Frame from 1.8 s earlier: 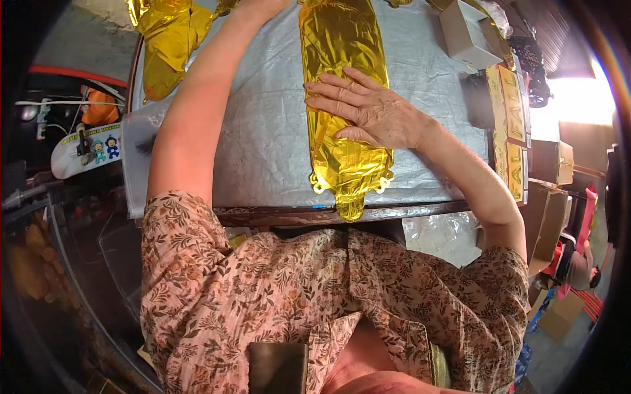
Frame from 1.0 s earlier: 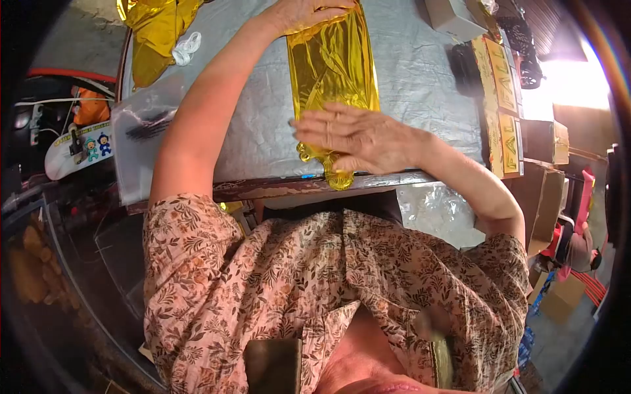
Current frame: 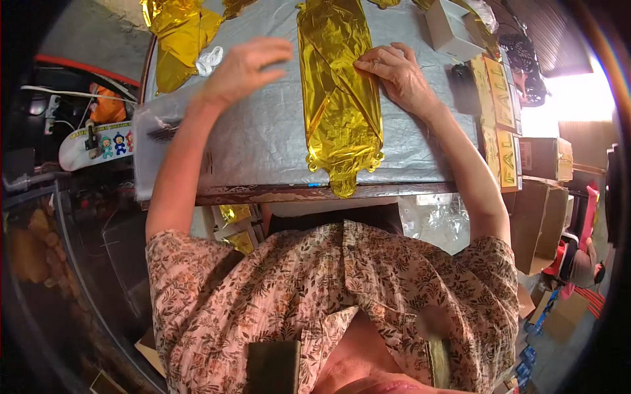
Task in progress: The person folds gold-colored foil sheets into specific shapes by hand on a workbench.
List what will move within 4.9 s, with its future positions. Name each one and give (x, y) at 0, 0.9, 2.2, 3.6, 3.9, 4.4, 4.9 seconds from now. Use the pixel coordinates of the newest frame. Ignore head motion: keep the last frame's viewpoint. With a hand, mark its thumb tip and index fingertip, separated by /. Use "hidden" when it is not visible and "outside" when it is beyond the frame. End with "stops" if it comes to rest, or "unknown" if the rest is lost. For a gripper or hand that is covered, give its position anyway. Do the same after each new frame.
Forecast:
gold foil balloon: (340, 87) (342, 89) (333, 36) (328, 50) (328, 50) (333, 55) (331, 54)
left hand: (282, 65)/(290, 53) (321, 86)/(339, 67) (317, 55)/(305, 53) (306, 84)/(290, 90) (305, 86)/(285, 93) (338, 62)/(345, 37) (335, 66)/(344, 41)
right hand: (375, 72)/(359, 63) (382, 71)/(363, 58) (364, 56)/(365, 44) (369, 80)/(374, 79) (369, 82)/(374, 81) (368, 83)/(379, 71) (370, 64)/(377, 56)

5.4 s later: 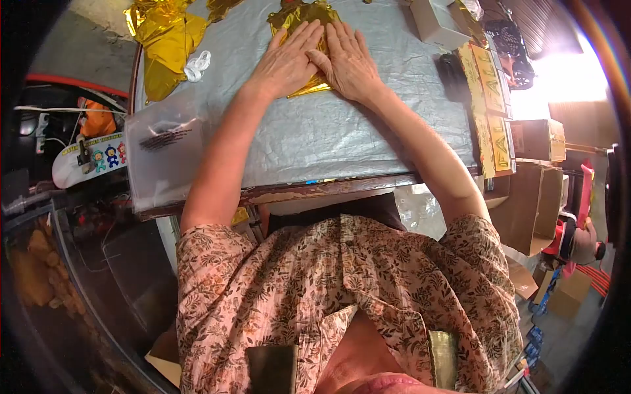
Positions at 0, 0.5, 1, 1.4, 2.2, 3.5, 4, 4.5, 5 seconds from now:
gold foil balloon: (310, 47) (310, 50) (309, 52) (308, 50) (318, 48) (315, 79) (326, 104) stops
left hand: (317, 57)/(321, 25) (306, 46)/(308, 17) (288, 44)/(293, 20) (288, 64)/(273, 33) (304, 88)/(285, 48) (287, 77)/(287, 58) (290, 124)/(307, 116) (291, 116)/(314, 94) (286, 113)/(301, 89)
right hand: (308, 55)/(329, 21) (307, 55)/(334, 23) (311, 48)/(330, 18) (312, 47)/(331, 18) (333, 24)/(346, 18) (373, 80)/(364, 73) (371, 112)/(362, 104) (374, 113)/(365, 103) (375, 110)/(367, 100)

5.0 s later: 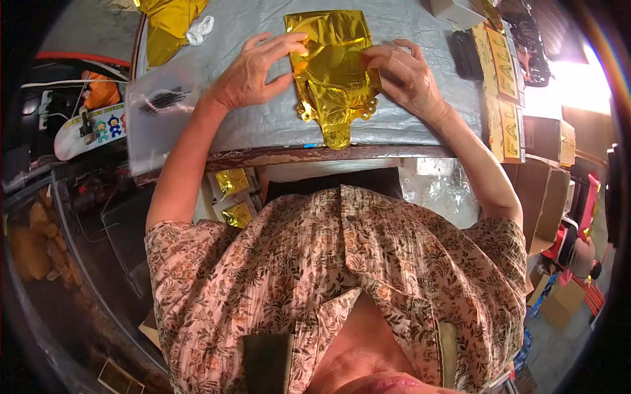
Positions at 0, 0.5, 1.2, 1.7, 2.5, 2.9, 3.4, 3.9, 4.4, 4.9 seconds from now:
gold foil balloon: (331, 69) (331, 69) (330, 60) (327, 43) stops
left hand: (287, 75)/(303, 51) (292, 78)/(304, 69) (291, 81)/(294, 74) (303, 75)/(298, 65) (303, 69)/(288, 69) (303, 69)/(290, 67) (304, 69)/(290, 67) (297, 64)/(285, 71) (311, 57)/(305, 39) (326, 63)/(335, 33)
right hand: (381, 77)/(372, 66) (376, 80)/(372, 70) (378, 76)/(374, 68) (370, 66)/(368, 60) (369, 62)/(375, 55) (368, 59)/(378, 52) stops

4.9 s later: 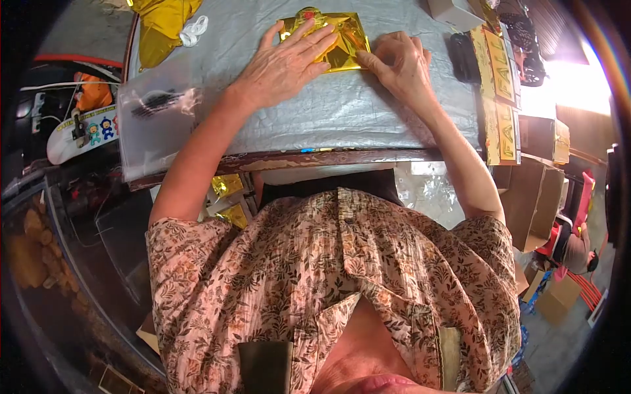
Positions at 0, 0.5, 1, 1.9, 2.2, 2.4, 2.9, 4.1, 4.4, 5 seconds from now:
right hand: (363, 59)/(375, 57) (366, 44)/(377, 42) (340, 38)/(342, 32) (333, 41)/(324, 15) (332, 42)/(324, 17) (335, 39)/(326, 16) (342, 40)/(332, 10) (338, 42)/(325, 25) (337, 44)/(320, 29) (333, 43)/(323, 30)

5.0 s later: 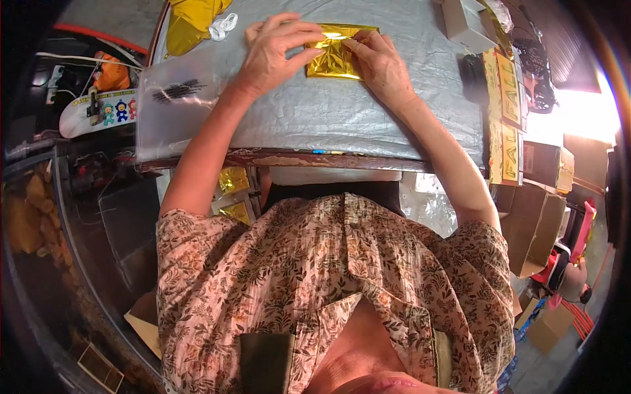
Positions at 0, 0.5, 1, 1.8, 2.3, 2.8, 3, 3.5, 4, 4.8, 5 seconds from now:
gold foil balloon: (339, 51) (338, 52) (340, 49) (348, 49) (344, 61) (351, 79) (356, 81) (374, 81) (386, 83) (374, 91) (367, 92)
left hand: (320, 52)/(320, 35) (329, 58)/(333, 44) (327, 58)/(332, 42) (328, 60)/(329, 57) (299, 52)/(323, 45) (335, 80)/(338, 67) (340, 84)/(344, 74) (318, 73)/(339, 69) (339, 77)/(353, 69) (338, 90)/(318, 56) (340, 91)/(318, 65)
right hand: (353, 54)/(345, 41) (354, 53)/(347, 39) (346, 77)/(345, 54) (348, 69)/(344, 53) (370, 61)/(358, 70) (392, 82)/(384, 80) (392, 85)/(388, 87) (407, 90)/(402, 91) (406, 93)/(401, 93) (391, 104)/(380, 93) (383, 107)/(373, 96)

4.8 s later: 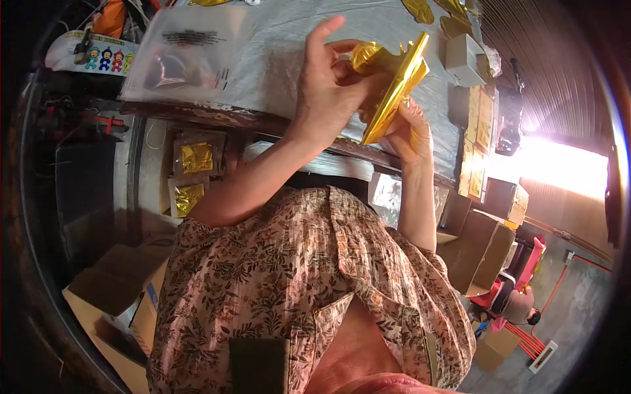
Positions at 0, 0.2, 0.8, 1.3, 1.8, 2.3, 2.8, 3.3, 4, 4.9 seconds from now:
gold foil balloon: (396, 87) (392, 86) (395, 83) (385, 75) (398, 90) (446, 119) (478, 203) (486, 222) (470, 169) (427, 92)
printed FALL card with tan back: (475, 175) (475, 175) (475, 175) (475, 175) (475, 175) (475, 175) (475, 175) (483, 172) (371, 63) (383, 76)
left hand: (383, 72)/(370, 42) (381, 75)/(363, 50) (377, 104)/(383, 78) (359, 73)/(358, 56) (382, 95)/(381, 97) (211, 34)/(211, 28) (461, 116)/(464, 111) (481, 144)/(477, 139) (351, 17)/(351, 9) (356, 62)/(364, 57)
right hand: (400, 104)/(391, 93) (397, 103)/(388, 92) (392, 101)/(381, 90) (393, 93)/(392, 92) (415, 112)/(409, 107) (456, 135)/(452, 125) (484, 202)/(479, 187) (492, 225)/(487, 215) (471, 179)/(471, 164) (427, 109)/(422, 99)

